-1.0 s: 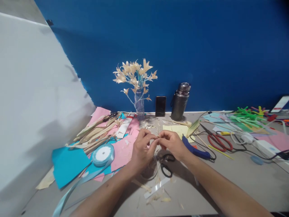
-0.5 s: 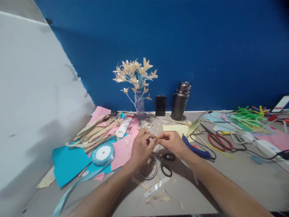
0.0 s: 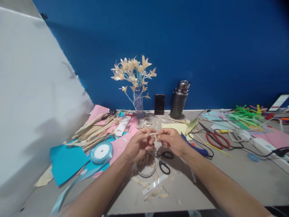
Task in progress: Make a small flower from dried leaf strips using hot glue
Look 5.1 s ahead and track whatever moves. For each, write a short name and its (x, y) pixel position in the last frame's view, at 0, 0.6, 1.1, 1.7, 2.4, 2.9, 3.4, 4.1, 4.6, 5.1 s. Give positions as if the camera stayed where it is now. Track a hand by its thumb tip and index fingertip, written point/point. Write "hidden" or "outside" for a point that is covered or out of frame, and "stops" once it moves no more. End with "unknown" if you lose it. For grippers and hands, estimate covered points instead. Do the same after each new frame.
left hand: (150, 137)/(148, 136) (152, 139)/(154, 142) (149, 133)/(150, 136) (154, 136)/(154, 141) (150, 133)/(151, 138) (157, 138)/(158, 136) (153, 136)/(155, 138) (154, 138)/(156, 141) (154, 136)/(155, 139) (155, 135)/(153, 139)
right hand: (157, 138)/(159, 138) (158, 137)/(157, 133) (159, 132)/(159, 130) (154, 140)/(154, 129) (161, 131)/(159, 132) (156, 135)/(158, 140) (159, 130)/(159, 135) (157, 133)/(161, 138) (165, 131)/(160, 127) (161, 132)/(159, 133)

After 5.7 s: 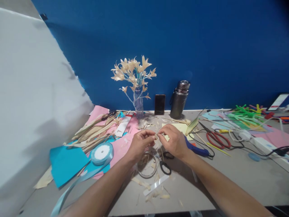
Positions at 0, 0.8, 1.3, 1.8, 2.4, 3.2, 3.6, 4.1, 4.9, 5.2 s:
right hand: (161, 134)/(159, 136) (161, 135)/(161, 138) (160, 136)/(160, 139) (158, 137)/(157, 139) (156, 137)/(156, 136) (158, 137)/(155, 139) (158, 138)/(157, 142) (157, 138)/(156, 142) (155, 138)/(156, 140) (157, 136)/(158, 138)

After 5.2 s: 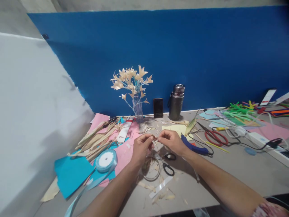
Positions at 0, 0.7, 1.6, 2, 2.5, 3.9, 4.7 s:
thin dried leaf strip: (156, 139) (158, 139) (156, 140) (160, 148) (161, 144) (159, 142) (160, 141)
left hand: (154, 138)/(154, 139) (158, 141)/(157, 142) (156, 138)/(154, 141) (163, 146)/(161, 148) (162, 142)/(164, 145) (160, 145)/(157, 144) (162, 144)/(158, 145)
right hand: (158, 139)/(160, 141) (163, 132)/(162, 134) (158, 140)/(157, 142) (158, 140)/(157, 143) (159, 138)/(160, 141) stops

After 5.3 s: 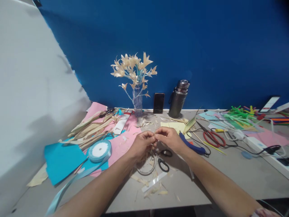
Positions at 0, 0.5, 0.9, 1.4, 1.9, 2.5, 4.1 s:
thin dried leaf strip: (155, 136) (156, 135) (156, 136) (159, 139) (160, 141) (158, 143) (166, 122)
blue hot glue gun: (191, 145) (191, 145) (191, 145) (191, 145) (191, 145) (191, 145) (215, 139)
left hand: (159, 137)/(154, 139) (156, 136)/(153, 138) (157, 136)/(154, 138) (162, 141)/(158, 142) (161, 141)/(159, 144) (159, 142)/(159, 142) (166, 118)/(166, 118)
right hand: (155, 136)/(156, 138) (155, 132)/(154, 133) (155, 132)/(155, 135) (159, 138)/(159, 140) (161, 139)/(162, 142) (157, 144)/(159, 148) (208, 147)/(205, 140)

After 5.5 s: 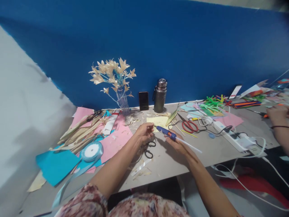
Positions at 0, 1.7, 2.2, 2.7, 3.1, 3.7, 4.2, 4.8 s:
thin dried leaf strip: (154, 125) (154, 127) (153, 126) (151, 126) (156, 129) (155, 129) (152, 130) (152, 131)
blue hot glue gun: (167, 133) (168, 135) (167, 138) (165, 134) (157, 139) stops
left hand: (155, 124)/(151, 125) (154, 126)/(152, 126) (153, 124)/(150, 125) (151, 124)/(150, 125) (154, 127)/(155, 133) (156, 132)/(154, 142) (149, 128)/(151, 136) (149, 133)/(146, 137)
right hand: (167, 137)/(166, 137) (167, 140)/(166, 139) (168, 142)/(166, 140) (171, 136)/(168, 133) (158, 129)/(155, 129) (160, 128)/(156, 127) (156, 131)/(156, 132) (154, 129)/(154, 129)

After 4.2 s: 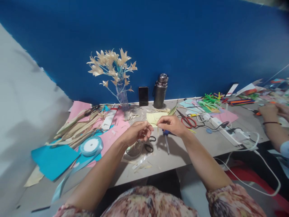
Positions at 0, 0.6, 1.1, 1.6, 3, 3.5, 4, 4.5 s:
thin dried leaf strip: (154, 125) (154, 126) (155, 128) (156, 129) (153, 138) (150, 135) (152, 134) (155, 134)
left hand: (151, 123)/(153, 131) (152, 127)/(148, 131) (155, 133)/(151, 134) (157, 134)/(155, 131) (154, 136)/(151, 139) (148, 136)/(147, 138) (152, 136)/(151, 138) (153, 137)/(151, 140)
right hand: (158, 126)/(158, 127) (155, 124)/(156, 124) (155, 126)/(155, 126) (158, 128)/(157, 127) (194, 120)/(192, 126) (151, 135)/(151, 135) (153, 134)/(153, 135) (157, 133)/(156, 134)

